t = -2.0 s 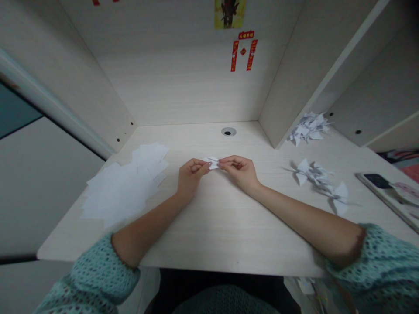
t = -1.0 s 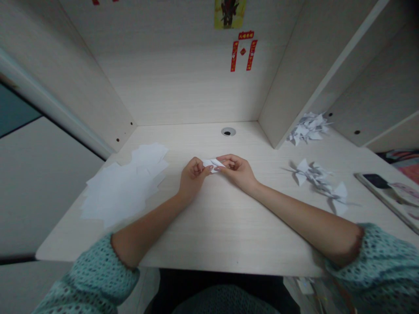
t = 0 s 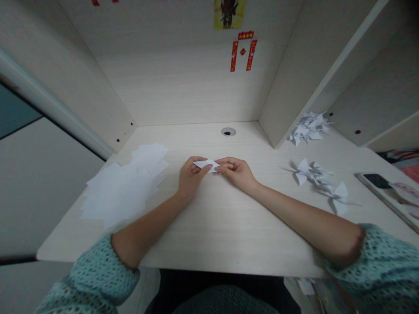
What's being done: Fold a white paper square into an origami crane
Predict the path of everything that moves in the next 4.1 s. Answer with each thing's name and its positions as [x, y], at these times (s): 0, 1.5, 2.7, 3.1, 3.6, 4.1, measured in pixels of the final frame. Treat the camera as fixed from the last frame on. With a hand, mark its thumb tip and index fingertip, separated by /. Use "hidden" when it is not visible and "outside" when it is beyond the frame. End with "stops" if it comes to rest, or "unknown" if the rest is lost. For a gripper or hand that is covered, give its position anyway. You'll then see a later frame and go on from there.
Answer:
right hand: [217, 169]/[216, 165] [219, 163]/[219, 174] [219, 168]/[217, 165] stops

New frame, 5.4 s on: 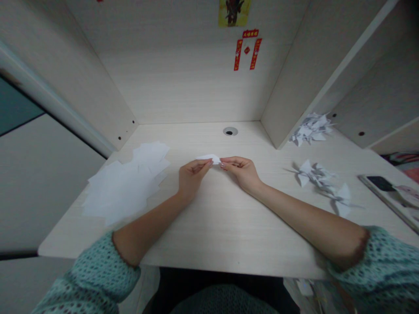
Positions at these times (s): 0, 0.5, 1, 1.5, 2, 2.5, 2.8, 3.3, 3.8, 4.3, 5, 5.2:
partly folded white paper crane: [211, 159] [211, 159] [213, 159] [215, 163] [217, 163] [212, 161] [212, 162] [216, 170] [217, 163] stops
left hand: [213, 164]/[212, 161] [212, 164]/[212, 160] [213, 165]/[213, 161] [215, 166]/[209, 161] [215, 168]/[207, 171] [210, 163]/[200, 166] [210, 163]/[202, 165] [211, 168]/[212, 167] [217, 169]/[214, 162] [211, 164]/[213, 165] stops
right hand: [222, 166]/[220, 161] [222, 167]/[222, 162] [221, 166]/[223, 162] [220, 167]/[225, 164] [218, 169]/[223, 160] [218, 168]/[222, 161] [219, 169]/[222, 161] [218, 169]/[222, 161] [221, 165]/[218, 161] [217, 174]/[214, 163] [219, 171]/[217, 163] [220, 170]/[219, 164]

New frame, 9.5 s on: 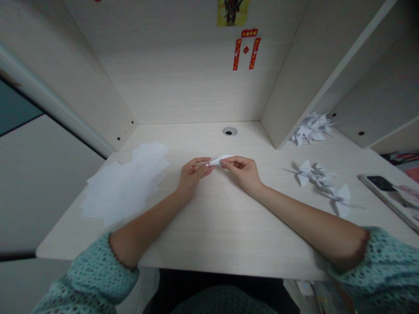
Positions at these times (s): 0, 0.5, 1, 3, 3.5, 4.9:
partly folded white paper crane: [218, 160] [217, 163] [216, 164] [225, 163] [228, 162] [223, 168]
left hand: [210, 165]/[210, 161] [215, 168]/[214, 162] [214, 168]/[213, 162] [218, 171]/[218, 176] [218, 171]/[218, 175] [212, 168]/[216, 167]

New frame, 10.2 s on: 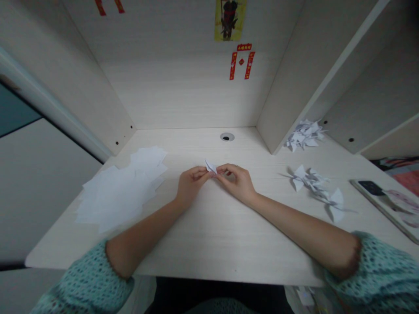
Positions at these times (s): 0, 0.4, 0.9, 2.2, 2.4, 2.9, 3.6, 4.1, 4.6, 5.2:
left hand: [213, 174]/[213, 172] [214, 174]/[213, 175] [213, 178]/[212, 176] [213, 174]/[214, 170] [213, 173]/[213, 172] [212, 171]/[210, 178] [209, 171]/[209, 178] [211, 170]/[210, 175] [209, 168]/[207, 176] [205, 165]/[208, 174]
right hand: [216, 176]/[215, 173] [215, 176]/[216, 174] [215, 178]/[215, 175] [215, 176]/[210, 174] [214, 176]/[211, 174] [214, 177]/[211, 178] [212, 178]/[212, 182] stops

